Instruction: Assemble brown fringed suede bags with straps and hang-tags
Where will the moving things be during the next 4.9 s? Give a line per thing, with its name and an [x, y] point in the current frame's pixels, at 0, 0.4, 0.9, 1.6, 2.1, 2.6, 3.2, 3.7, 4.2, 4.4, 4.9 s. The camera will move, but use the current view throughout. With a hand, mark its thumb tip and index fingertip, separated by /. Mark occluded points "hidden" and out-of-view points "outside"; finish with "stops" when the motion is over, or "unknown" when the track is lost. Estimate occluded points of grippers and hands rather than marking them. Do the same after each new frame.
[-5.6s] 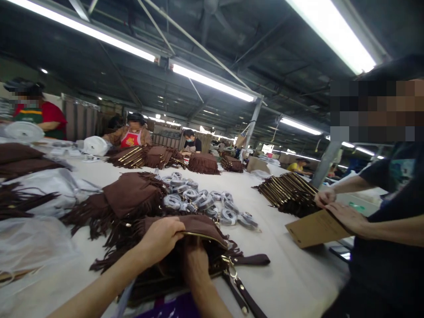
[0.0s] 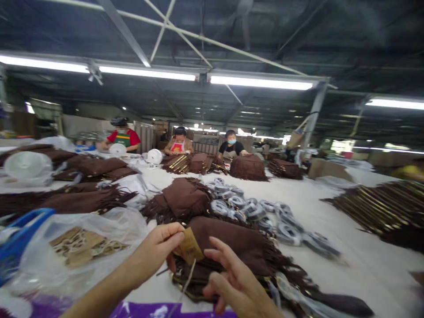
brown fringed suede bag: [229, 247] [229, 247] [229, 247] [224, 239] [223, 240] [224, 238] [223, 236] stops
brown cardboard hang-tag: [190, 246] [264, 254] [292, 292] outside outside outside outside outside outside outside outside
plastic-wrapped coiled strap: [295, 294] [295, 294] [295, 294] [342, 300] [300, 281] stops
left hand: [192, 234]/[189, 246] [254, 288]/[253, 286] unknown
right hand: [210, 272]/[210, 239] [261, 258]/[254, 262] outside outside [299, 277]/[301, 282] [306, 308]/[308, 314] [290, 264]/[296, 283] [286, 272]/[296, 285] [280, 273]/[284, 284] [281, 280]/[283, 284] [280, 278]/[283, 281]

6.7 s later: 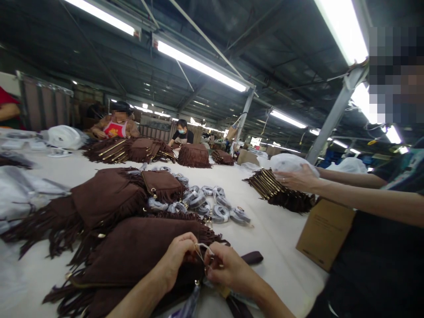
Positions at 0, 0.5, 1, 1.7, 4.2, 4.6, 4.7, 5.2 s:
brown fringed suede bag: [142, 251] [143, 251] [143, 251] [147, 248] [8, 124] [28, 151] stops
brown cardboard hang-tag: [224, 290] [210, 266] [200, 244] [208, 246] hidden hidden hidden hidden
brown fringed suede bag: hidden hidden hidden hidden [161, 250] [160, 266] [165, 264] [155, 261]
left hand: [194, 250]/[195, 248] [191, 242]/[189, 242] [198, 244]/[199, 241] [199, 251]/[213, 231] [29, 150]/[48, 154] [159, 245]/[165, 240] [167, 266]/[174, 250] [183, 265]/[193, 268]
right hand: [214, 278]/[208, 269] [214, 264]/[206, 255] [204, 254]/[200, 260] [209, 257]/[204, 247] unknown

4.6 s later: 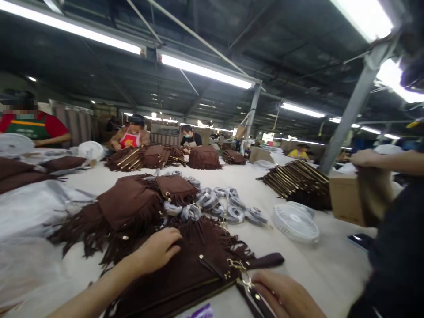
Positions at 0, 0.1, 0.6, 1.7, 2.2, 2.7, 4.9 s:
brown fringed suede bag: [179, 265] [184, 263] [174, 259] [182, 260] [195, 259] [191, 249] [191, 249]
left hand: [176, 245]/[182, 240] [186, 265]/[192, 250] [201, 264]/[210, 267] [148, 261]/[146, 276] outside outside unknown

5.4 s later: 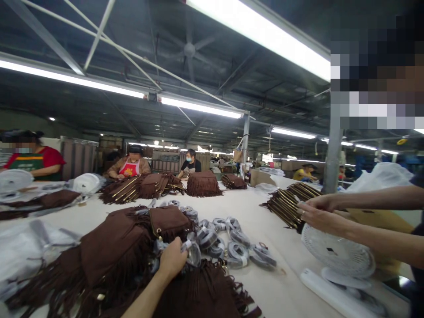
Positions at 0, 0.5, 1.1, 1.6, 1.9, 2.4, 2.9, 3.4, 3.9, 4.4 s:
brown fringed suede bag: [195, 296] [195, 296] [195, 296] [195, 296] [195, 296] [195, 296] outside outside outside outside
plastic-wrapped coiled strap: [191, 253] outside hidden outside outside hidden hidden hidden outside hidden
left hand: [182, 252]/[184, 250] outside outside outside outside [190, 315]/outside outside [164, 313]/outside outside outside/[220, 308]
right hand: [284, 216]/[282, 222] outside/[221, 292] outside outside/[192, 315] outside/[188, 296] outside/[205, 300] outside outside outside outside

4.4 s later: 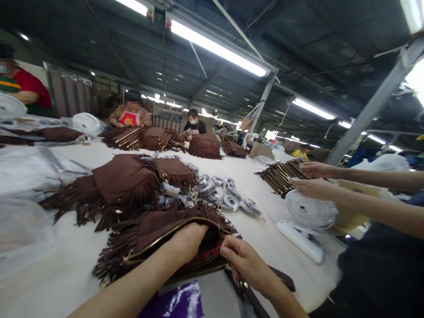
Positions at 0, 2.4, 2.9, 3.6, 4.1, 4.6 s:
brown fringed suede bag: [174, 234] [176, 236] [175, 236] [168, 235] stops
plastic-wrapped coiled strap: hidden outside [235, 314] [228, 288] [226, 276] [225, 272]
right hand: [220, 248]/[226, 257] [217, 247]/[216, 256] [216, 245]/[213, 253] [219, 233]/[209, 227] [221, 210]/[220, 199] [241, 200]/[225, 204]

